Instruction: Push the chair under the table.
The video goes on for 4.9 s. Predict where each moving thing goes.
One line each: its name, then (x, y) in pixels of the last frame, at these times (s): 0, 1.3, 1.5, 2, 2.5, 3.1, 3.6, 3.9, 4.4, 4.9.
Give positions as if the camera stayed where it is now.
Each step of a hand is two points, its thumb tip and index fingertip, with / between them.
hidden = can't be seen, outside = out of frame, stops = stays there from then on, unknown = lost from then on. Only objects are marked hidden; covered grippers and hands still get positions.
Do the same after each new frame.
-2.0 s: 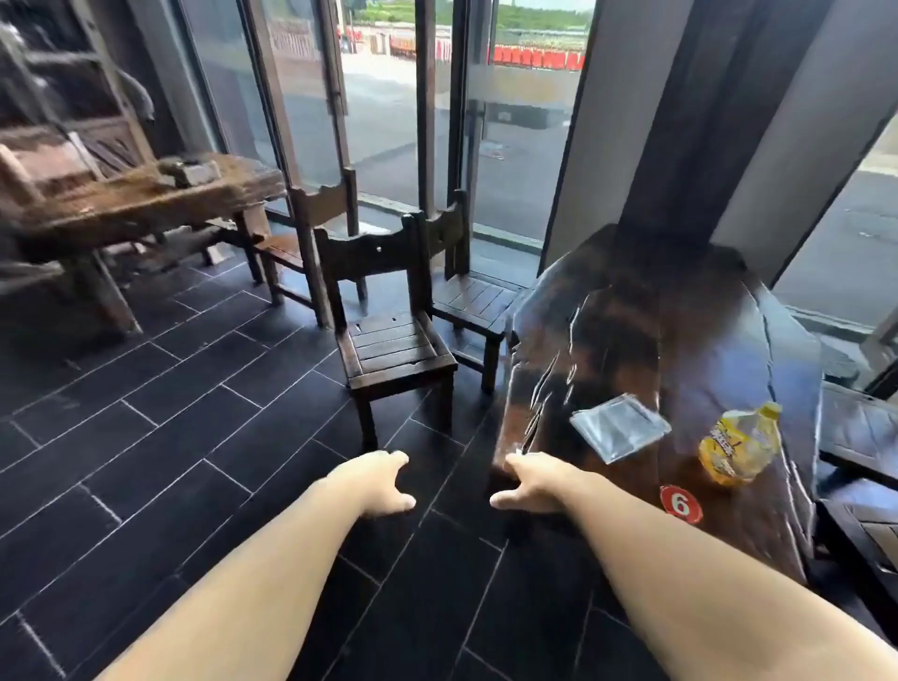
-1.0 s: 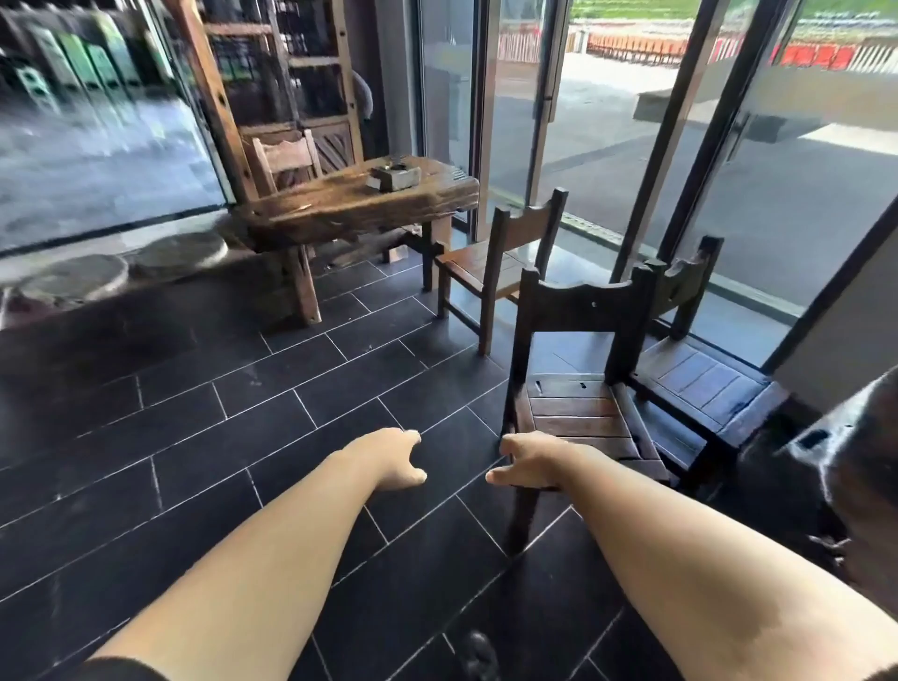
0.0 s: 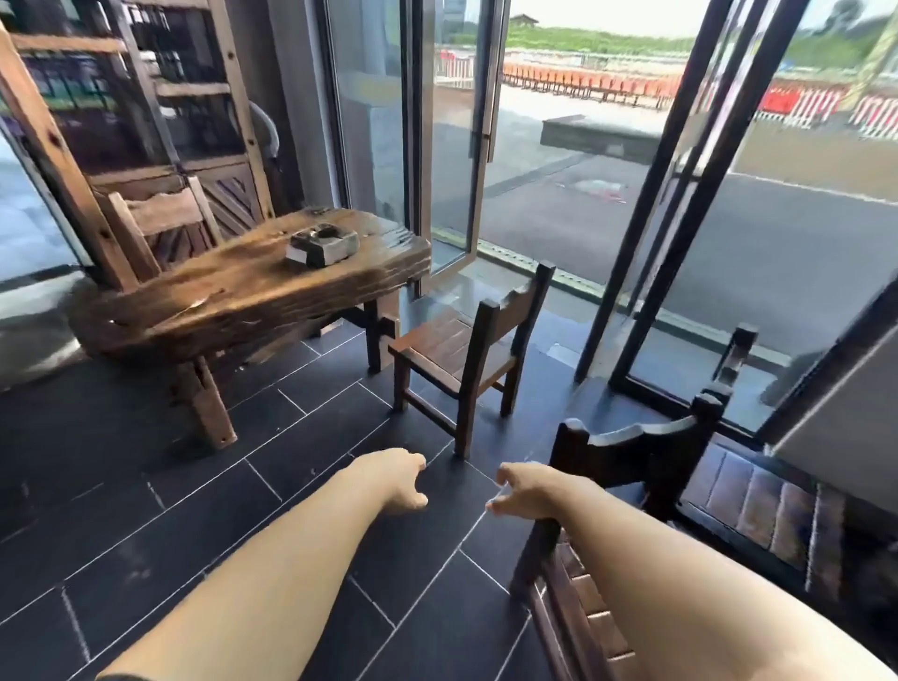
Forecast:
wooden chair with slatted seat: (617, 498) (617, 498) (617, 498) (617, 498) (617, 498) (617, 498) (613, 602) (623, 614) stops
left hand: (424, 494)/(420, 464) (524, 312)/(529, 306) (541, 303)/(548, 301) (610, 327)/(621, 328) (664, 380)/(679, 389) (666, 406)/(679, 425) (647, 422)/(668, 442) (646, 427)/(667, 445) stops
right hand: (489, 504)/(504, 483) (553, 326)/(568, 336) (563, 320)/(581, 333) (622, 348)/(635, 365) (666, 405)/(676, 433) (647, 421)/(641, 449) (628, 425)/(611, 446) (627, 432)/(614, 454) (633, 433)/(614, 452) (634, 437)/(617, 457)

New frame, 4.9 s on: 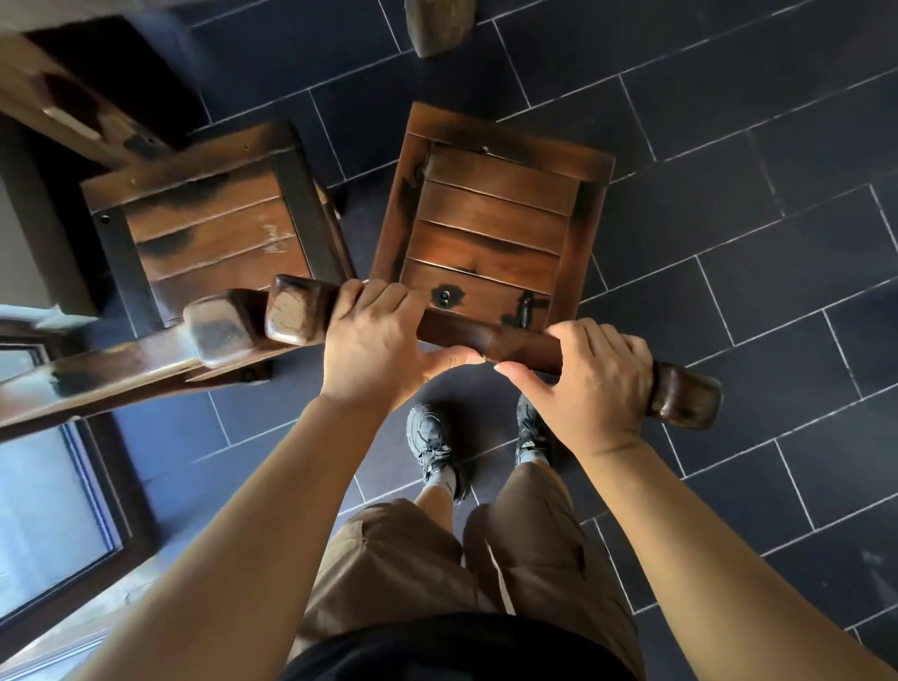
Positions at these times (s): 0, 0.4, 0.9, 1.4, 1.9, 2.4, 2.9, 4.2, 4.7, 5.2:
wooden chair with slatted seat: (484, 260) (476, 219) (455, 169) (460, 150) (467, 158) (447, 109) (433, 61) (396, 44) (418, 83) (418, 83)
left hand: (477, 342)/(416, 310) (480, 314)/(419, 299) (486, 264)/(421, 269) (495, 237)/(425, 261) (491, 235)/(416, 251) (484, 138)/(404, 151) (464, 72)/(389, 93) outside/(348, 26) (449, 91)/(398, 25) (484, 221)/(424, 131)
right hand: (505, 351)/(562, 339) (515, 314)/(566, 293) (521, 248)/(560, 216) (519, 228)/(556, 195) (514, 221)/(561, 189) (504, 135)/(541, 98) (485, 63)/(517, 33) outside (521, 36)/outside (601, 169)/(600, 96)

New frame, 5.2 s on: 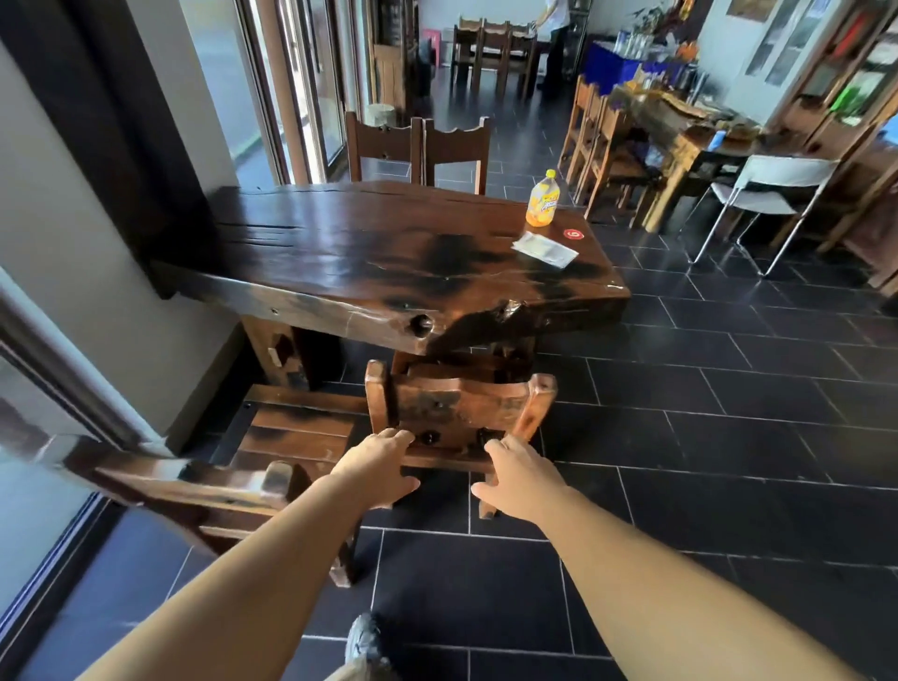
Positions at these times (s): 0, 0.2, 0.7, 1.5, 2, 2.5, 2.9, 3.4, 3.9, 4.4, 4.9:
wooden chair with dark-edged slatted seat: (267, 470) (267, 470) (267, 470) (276, 466) (282, 472) (287, 467) (296, 449) (306, 424) (309, 410) (311, 397) (311, 393)
left hand: (415, 479)/(412, 436) (385, 486)/(383, 443) (190, 478)/(213, 430) (130, 472)/(142, 436) (159, 484)/(169, 461) (180, 478)/(172, 461) (207, 448)/(199, 433) (230, 418)/(222, 405) (241, 397)/(234, 386) (252, 379)/(242, 370) (254, 376)/(244, 366)
right hand: (473, 482)/(489, 454) (440, 482)/(457, 454) (259, 464)/(292, 437) (176, 475)/(222, 446) (198, 482)/(247, 477) (210, 475)/(252, 470) (233, 446)/(272, 442) (253, 416)/(290, 412) (261, 396)/(297, 394) (266, 372)/(305, 378) (271, 371)/(309, 374)

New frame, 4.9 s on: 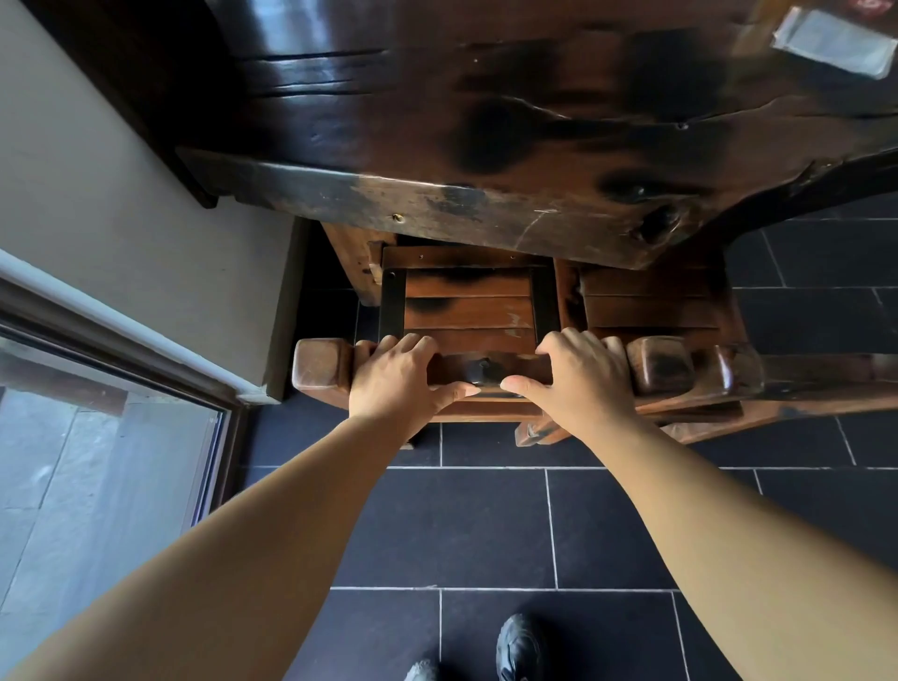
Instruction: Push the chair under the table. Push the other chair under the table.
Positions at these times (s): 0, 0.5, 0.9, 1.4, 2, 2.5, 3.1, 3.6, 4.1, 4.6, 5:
left hand: (468, 382)/(435, 358) (454, 425)/(440, 345) (403, 560)/(409, 454) outside/(345, 656) outside/(544, 648) outside outside outside outside outside outside
right hand: (505, 375)/(544, 356) (525, 414)/(541, 346) (551, 545)/(569, 452) outside/(593, 654) outside outside outside outside outside outside outside

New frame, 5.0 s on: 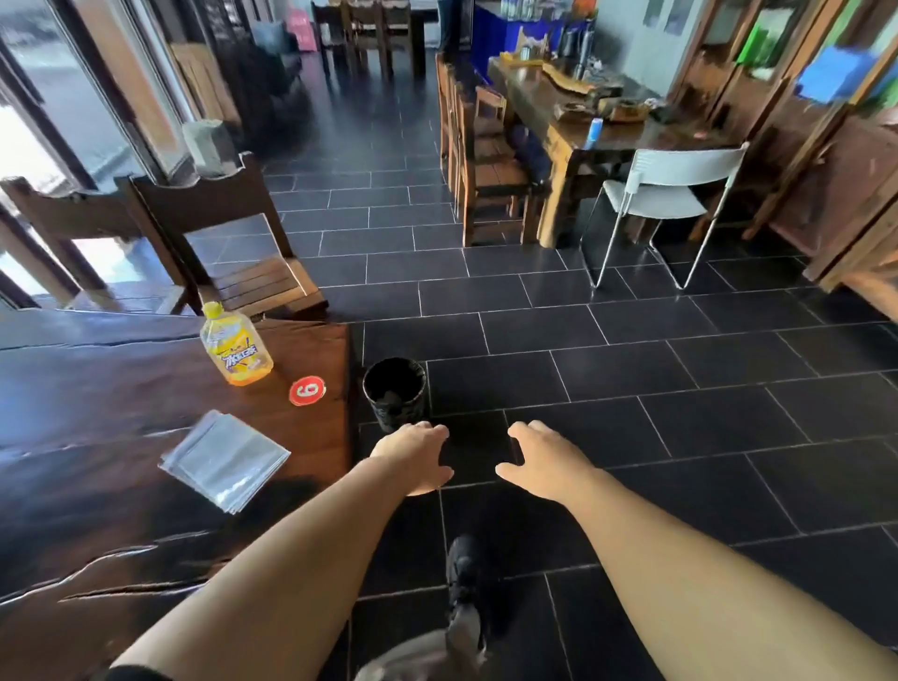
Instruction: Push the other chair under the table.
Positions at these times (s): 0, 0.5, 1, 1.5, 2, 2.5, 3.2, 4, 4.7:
left hand: (451, 468)/(446, 430) (456, 321)/(447, 306) (446, 255)/(432, 248) (422, 215)/(406, 212) (367, 170)/(353, 171) (335, 145)/(322, 148) (289, 131)/(275, 134) (206, 137)/(190, 145) (177, 145)/(169, 156)
right hand: (499, 462)/(511, 433) (493, 314)/(498, 300) (474, 243)/(474, 235) (454, 194)/(452, 190) (393, 156)/(392, 154) (358, 135)/(355, 133) (302, 121)/(296, 122) (211, 127)/(201, 130) (162, 140)/(146, 149)

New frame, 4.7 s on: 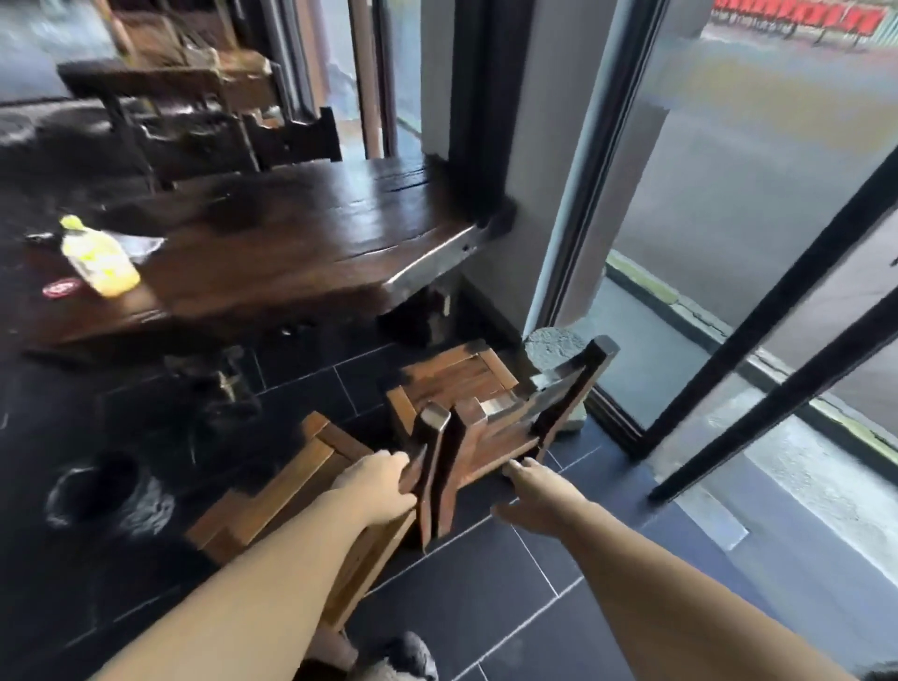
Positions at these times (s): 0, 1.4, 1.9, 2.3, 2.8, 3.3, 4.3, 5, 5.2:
wooden chair with orange-brown slatted seat: (316, 498) (323, 516) (324, 514) (325, 514) (330, 486) (332, 472) (332, 464) (319, 429) (315, 423)
left hand: (416, 492)/(406, 457) (366, 527)/(332, 561) (368, 526)/(333, 560) (369, 526)/(335, 560) (341, 506)/(304, 525) (328, 487)/(291, 504) (326, 486)/(285, 487) (306, 432)/(268, 438) (303, 423)/(268, 427)
right hand: (492, 510)/(504, 475) (383, 503)/(392, 466) (389, 504)/(403, 470) (389, 504)/(397, 470) (362, 492)/(381, 462) (349, 481)/(377, 458) (349, 477)/(377, 454) (325, 424)/(354, 408) (321, 412)/(350, 400)

